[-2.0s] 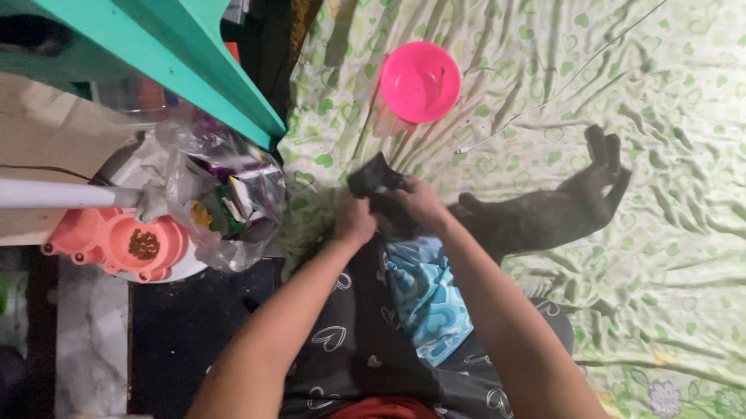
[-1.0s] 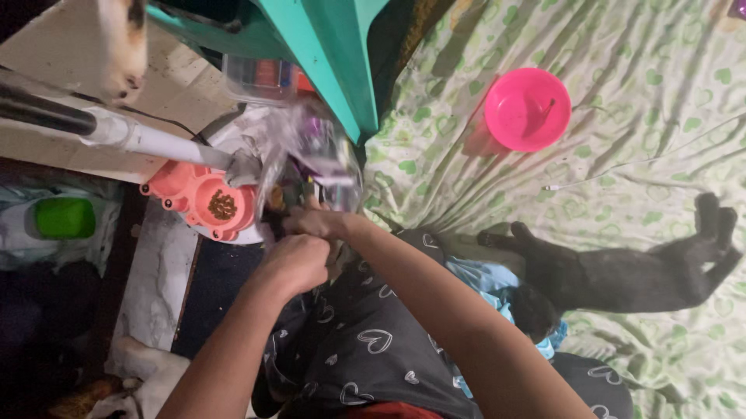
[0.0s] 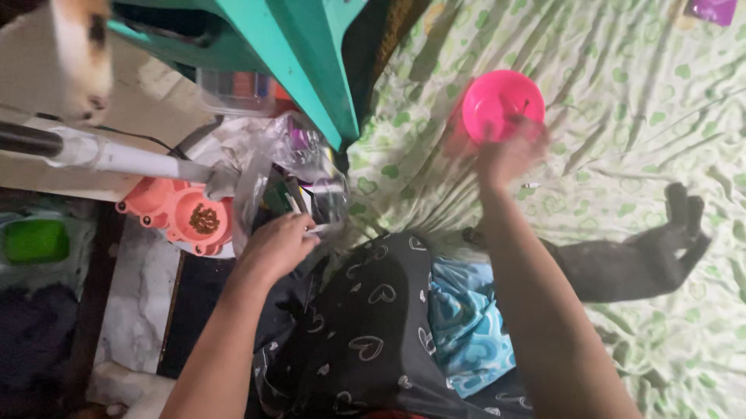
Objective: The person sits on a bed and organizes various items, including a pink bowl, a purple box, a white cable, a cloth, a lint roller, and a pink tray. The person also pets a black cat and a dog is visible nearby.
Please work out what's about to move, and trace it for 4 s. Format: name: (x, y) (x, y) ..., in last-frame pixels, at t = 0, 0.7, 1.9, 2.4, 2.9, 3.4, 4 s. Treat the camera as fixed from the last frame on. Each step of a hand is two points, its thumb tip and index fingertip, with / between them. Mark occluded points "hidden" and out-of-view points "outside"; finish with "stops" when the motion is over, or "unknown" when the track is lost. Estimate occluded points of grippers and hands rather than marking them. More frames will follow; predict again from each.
pink plastic bowl: (504, 107) (371, 198) (236, 232) (8, 311) (36, 416) hidden hidden
left hand: (316, 237)/(309, 225) (400, 181)/(376, 161) (224, 241)/(214, 225) (120, 258)/(121, 252) (390, 208)/(384, 196) (514, 141)/(511, 126) (572, 70)/(578, 35)
right hand: (492, 123)/(511, 122) (403, 215)/(416, 184) (313, 226)/(312, 202) (318, 242)/(316, 225) (422, 190)/(420, 176) (566, 137)/(578, 123) (659, 21)/(695, 11)

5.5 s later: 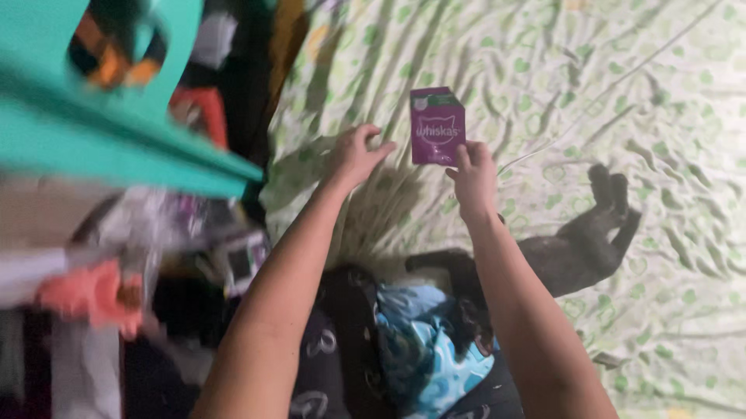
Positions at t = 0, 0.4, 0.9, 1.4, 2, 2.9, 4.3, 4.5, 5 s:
purple Whiskas pouch: (437, 127) (432, 127) (430, 126) (587, 405) outside outside outside hidden hidden
left hand: (395, 147)/(380, 136) (393, 151)/(374, 132) (388, 154)/(371, 136) (497, 376)/(507, 363) outside outside outside outside outside
right hand: (460, 147)/(457, 147) (444, 142)/(438, 147) (443, 140)/(436, 144) outside outside outside outside outside outside

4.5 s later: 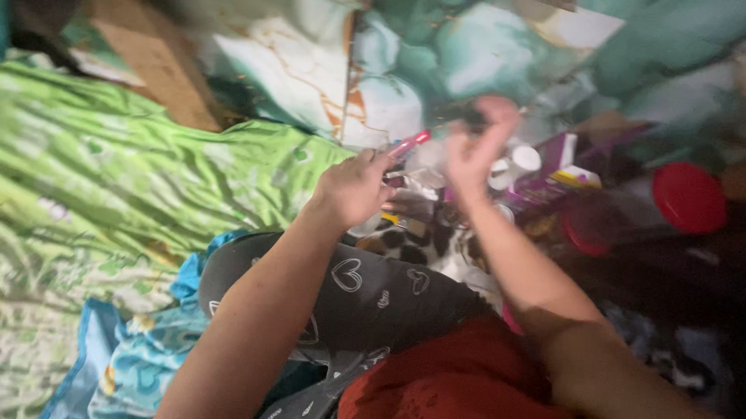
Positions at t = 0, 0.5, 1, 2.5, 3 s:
left hand: (391, 191)/(388, 161) (236, 208)/(210, 181) (34, 370)/outside outside outside
right hand: (458, 126)/(482, 102) (226, 190)/(213, 168) (62, 302)/(42, 293) outside outside

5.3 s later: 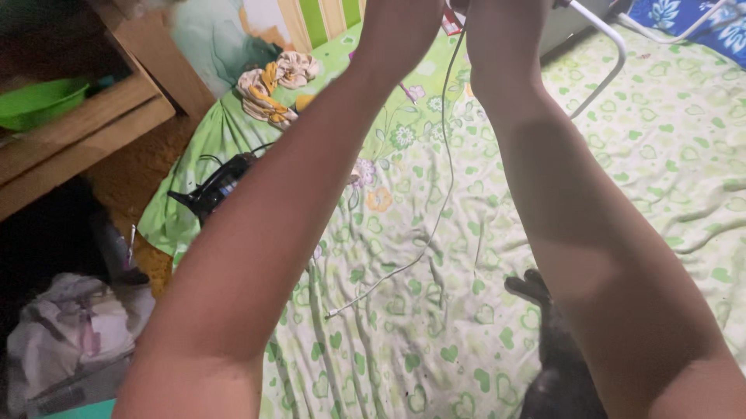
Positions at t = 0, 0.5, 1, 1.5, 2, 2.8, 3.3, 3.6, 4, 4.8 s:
white charger cable: (449, 175) (481, 173) (500, 190) (446, 286) (534, 365) outside outside hidden outside outside
right hand: (469, 21)/(487, 9) outside outside (465, 235)/(460, 228) outside/(480, 414) outside outside outside outside outside

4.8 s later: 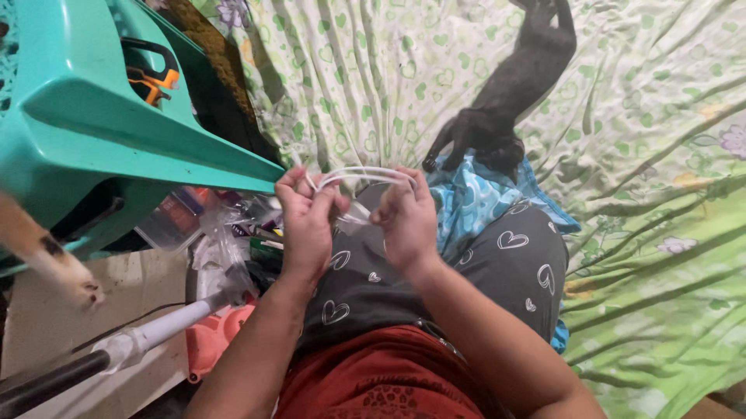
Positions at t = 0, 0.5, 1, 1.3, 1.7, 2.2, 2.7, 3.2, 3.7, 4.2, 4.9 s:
white charger cable: (359, 180) (372, 207) (379, 191) (437, 170) (448, 175) (437, 164) (445, 165) (436, 182) (453, 171) (442, 189) (439, 185)
left hand: (330, 189)/(309, 171) (371, 212)/(372, 211) (365, 191)/(362, 180) (405, 186)/(412, 183) (382, 179)/(392, 174) (425, 194)/(404, 156) (428, 210)/(398, 135) (407, 171)/(413, 176) (415, 175)/(425, 174) (419, 179)/(428, 177) (412, 157)/(419, 177)
right hand: (400, 181)/(397, 177) (379, 198)/(368, 178) (401, 192)/(399, 187) (466, 154)/(456, 160) (473, 167)/(465, 165) (454, 163)/(445, 168) (454, 163)/(451, 166) (455, 190)/(445, 189) (527, 154)/(490, 166) (497, 162)/(461, 179) (512, 150)/(499, 145)

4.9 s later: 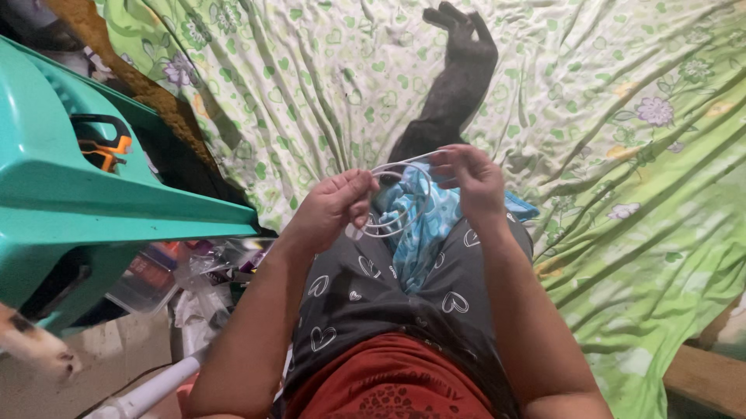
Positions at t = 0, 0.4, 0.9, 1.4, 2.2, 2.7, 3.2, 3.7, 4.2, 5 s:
white charger cable: (394, 196) (385, 189) (384, 197) (380, 172) (410, 169) (421, 177) (407, 185) (447, 182) (431, 149) (481, 172)
left hand: (363, 175)/(373, 192) (365, 168)/(370, 186) (367, 172)/(387, 195) (391, 160)/(390, 137) (406, 171)/(409, 178) (397, 172)/(405, 180) (399, 171)/(399, 169) (389, 206)/(391, 201) (429, 160)/(432, 147) (413, 188)/(415, 192)
right hand: (452, 153)/(441, 150) (423, 176)/(416, 143) (389, 180)/(386, 176) (381, 205)/(380, 198) (431, 152)/(422, 170) (445, 147)/(429, 163) (421, 190)/(414, 165) (464, 159)/(460, 153) (450, 158)/(445, 161) (512, 150)/(513, 141)

